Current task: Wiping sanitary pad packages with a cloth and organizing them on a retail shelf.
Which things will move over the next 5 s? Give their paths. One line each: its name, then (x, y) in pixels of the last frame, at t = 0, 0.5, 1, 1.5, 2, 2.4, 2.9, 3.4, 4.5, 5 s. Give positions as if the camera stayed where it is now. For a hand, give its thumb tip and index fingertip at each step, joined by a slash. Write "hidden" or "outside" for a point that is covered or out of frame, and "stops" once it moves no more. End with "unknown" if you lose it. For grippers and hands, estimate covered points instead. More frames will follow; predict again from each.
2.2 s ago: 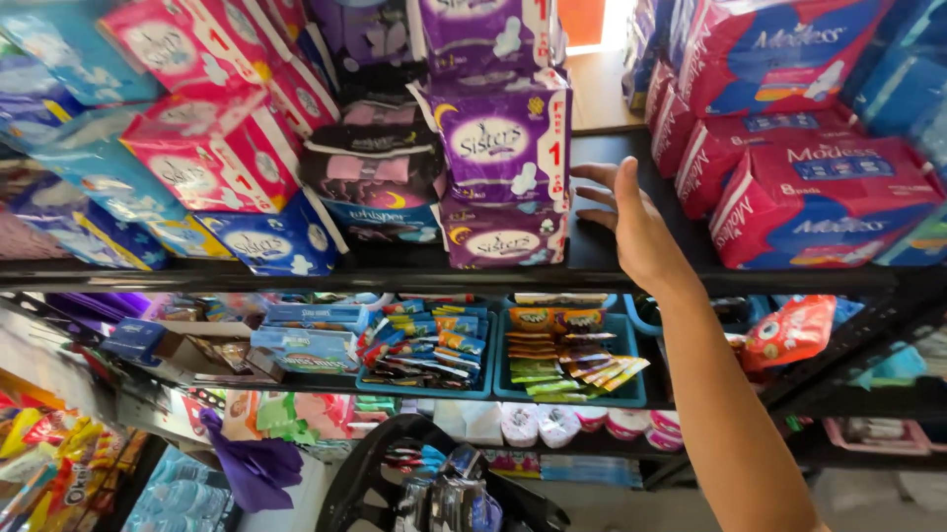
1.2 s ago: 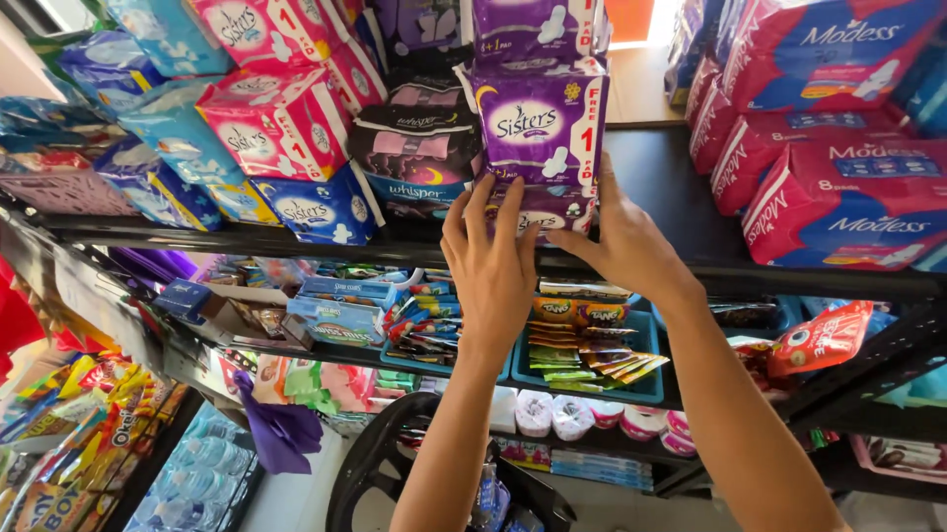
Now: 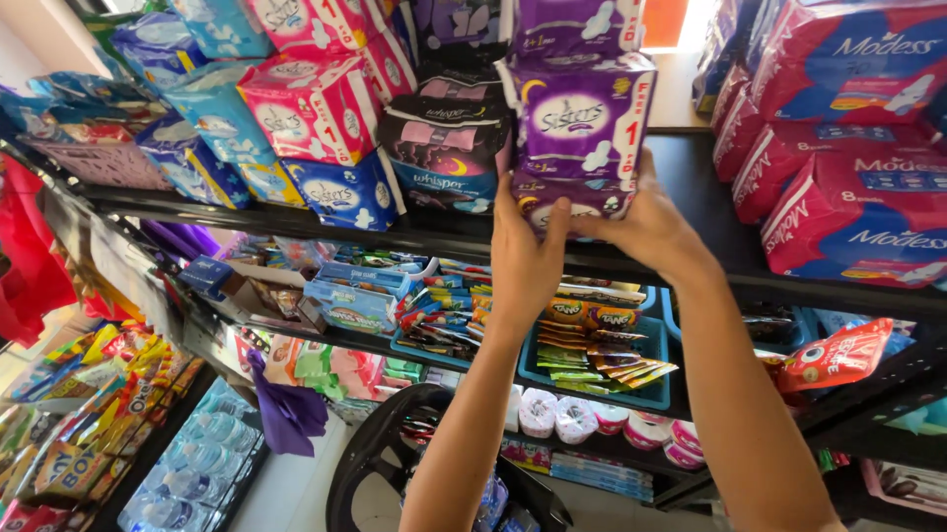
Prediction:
pink cloth: hidden hidden hidden outside outside outside outside (907, 132) (669, 60) (657, 110)
left hand: (565, 203)/(507, 171) (555, 219)/(492, 182) (626, 383)/(610, 303) (701, 506)/(703, 411) (679, 523)/(676, 489) outside (845, 444)/(855, 427) (745, 280)/(744, 248) (693, 258)/(686, 246) (679, 257)/(676, 241)
right hand: (570, 223)/(611, 149) (562, 227)/(607, 152) (695, 347)/(617, 268) (697, 433)/(658, 369) outside outside outside (810, 174)/(867, 118) (645, 87)/(650, 69) (648, 141)/(639, 131)

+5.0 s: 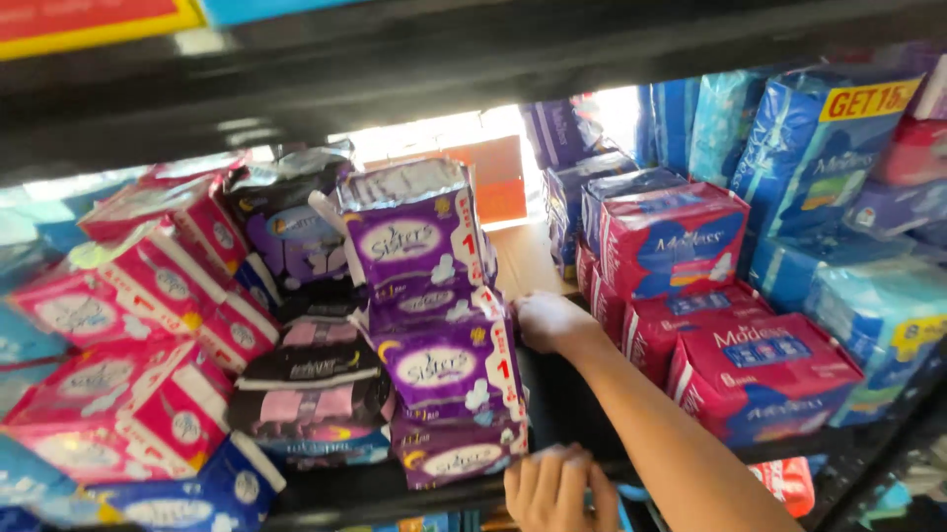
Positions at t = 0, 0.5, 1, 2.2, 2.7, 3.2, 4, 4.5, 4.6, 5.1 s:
pink cloth: (521, 313) (540, 377) hidden (530, 267) (500, 206) (523, 261) (607, 465) (700, 500) (724, 509) outside
left hand: (588, 470)/(580, 456) (649, 399)/(596, 353) (635, 387)/(559, 350) (601, 367)/(538, 338) unknown
right hand: (524, 329)/(514, 318) (582, 428)/(573, 401) (557, 388)/(539, 350) (517, 278)/(517, 261) (500, 214)/(502, 208) (510, 237)/(507, 234) (625, 452)/(603, 404) (633, 457)/(615, 423) (644, 464)/(629, 426) (797, 520)/(747, 483)

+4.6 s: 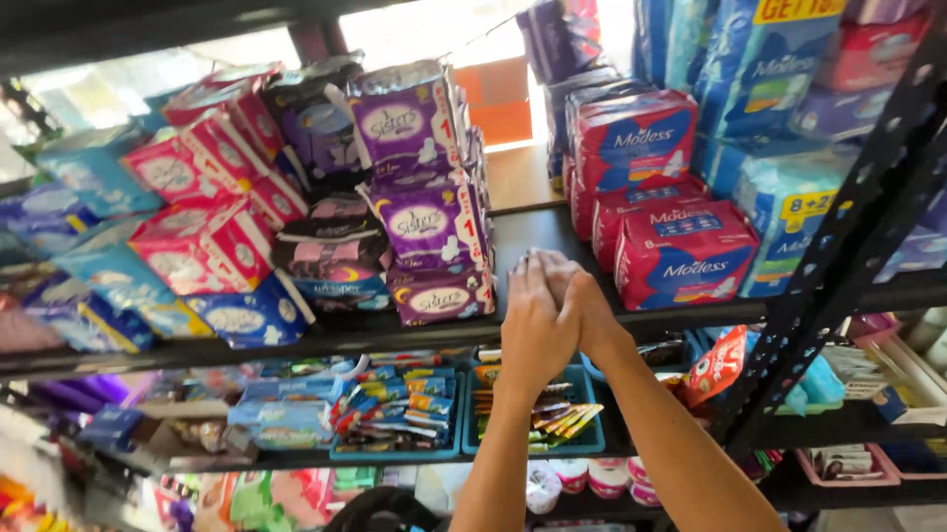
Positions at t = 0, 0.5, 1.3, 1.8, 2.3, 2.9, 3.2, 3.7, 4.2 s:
pink cloth: (549, 292) (598, 298) (644, 330) (652, 296) (621, 320) (720, 241) outside (626, 21) (612, 26)
dark indigo Modess pad pack: (556, 38) (556, 38) (556, 38) (556, 38) (563, 5) (559, 1) (565, 4) (575, 12) (574, 21)
left hand: (570, 277)/(530, 254) (594, 301)/(552, 250) (634, 321)/(600, 264) (572, 32)/(507, 43) (577, 11)/(498, 44) (580, 12)/(511, 14) (549, 16)/(521, 15) (527, 22)/(531, 10) (529, 22)/(541, 18)
right hand: (533, 297)/(526, 269) (611, 311)/(585, 291) (645, 358)/(658, 311) (652, 325)/(707, 269) (632, 335)/(659, 303) (719, 277)/(724, 246) outside (631, 20)/outside (593, 18)/outside

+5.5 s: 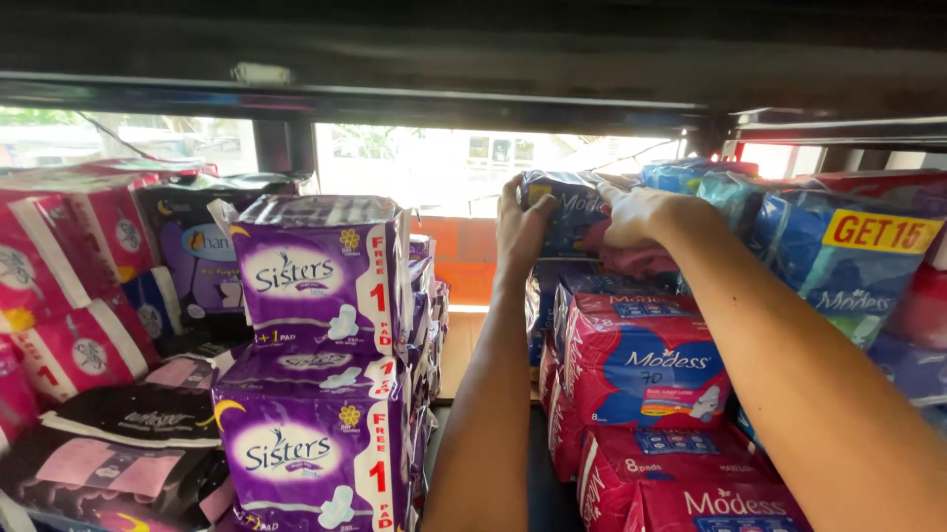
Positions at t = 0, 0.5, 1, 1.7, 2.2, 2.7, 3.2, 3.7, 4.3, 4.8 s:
pink cloth: (629, 251) (581, 238) (639, 234) outside outside outside outside outside outside outside
dark indigo Modess pad pack: (570, 211) (568, 214) (588, 218) (622, 297) (622, 297) (622, 297) hidden hidden hidden hidden
left hand: (549, 201)/(513, 174) (543, 192)/(495, 187) (549, 222)/(544, 205) outside outside outside outside outside outside outside
right hand: (606, 240)/(602, 183) (607, 245)/(601, 177) (759, 315)/(767, 231) outside outside outside outside outside outside outside

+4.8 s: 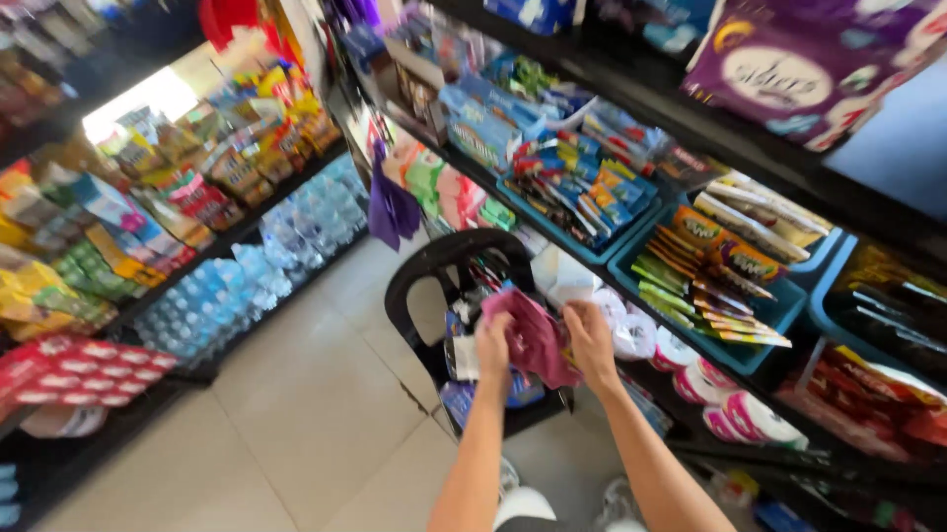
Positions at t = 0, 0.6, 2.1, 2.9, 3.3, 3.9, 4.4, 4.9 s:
pink cloth: (533, 340) (535, 333) (718, 222) (718, 222) (718, 222) (718, 222) hidden hidden
blue and black Modess pad pack: hidden hidden (518, 307) (516, 306) (534, 297) (672, 297) outside outside
left hand: (506, 315)/(509, 308) (511, 305)/(501, 295) (497, 318)/(476, 316) (513, 319)/(495, 310) (522, 320)/(504, 303) (592, 285)/(599, 257) outside/(894, 99) outside
right hand: (571, 311)/(569, 304) (535, 303)/(530, 291) (535, 322)/(544, 285) (525, 306)/(529, 288) (557, 300)/(552, 281) (783, 305)/(786, 208) outside outside

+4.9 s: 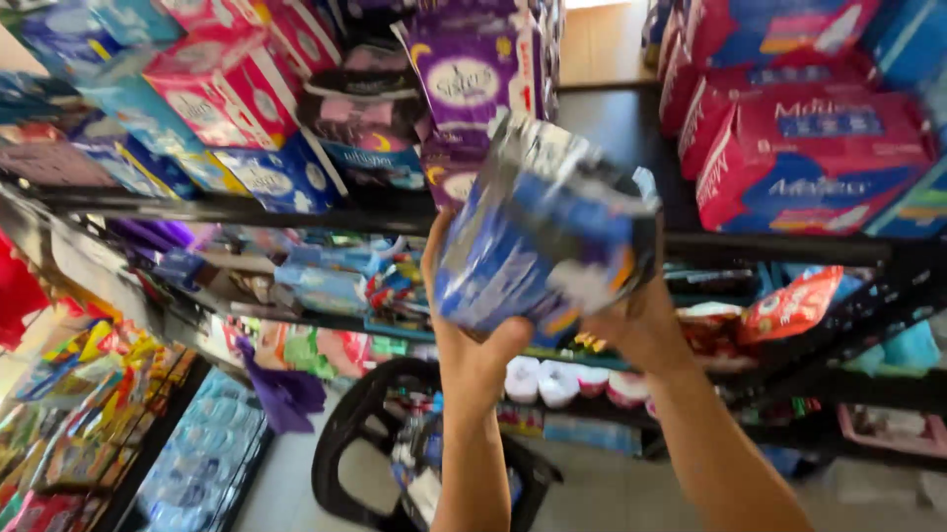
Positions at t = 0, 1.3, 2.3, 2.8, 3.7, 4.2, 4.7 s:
pink cloth: hidden (607, 407) (690, 328) (682, 389) (739, 275) (657, 271) (641, 332)
blue and black Modess pad pack: (545, 236) (684, 409) (573, 308) (582, 367) (610, 336) (583, 323) (573, 346)
left hand: (501, 330)/(440, 224) (638, 477)/(639, 399) (607, 345)/(527, 277) (540, 381)/(514, 335) (566, 348)/(552, 291) (609, 343)/(582, 235) (636, 384)/(592, 250)
right hand: (597, 321)/(626, 232) (587, 464)/(595, 395) (655, 372)/(705, 310) (622, 433)/(672, 355) (760, 328)/(730, 275) (632, 310)/(635, 251) (603, 359)/(612, 292)

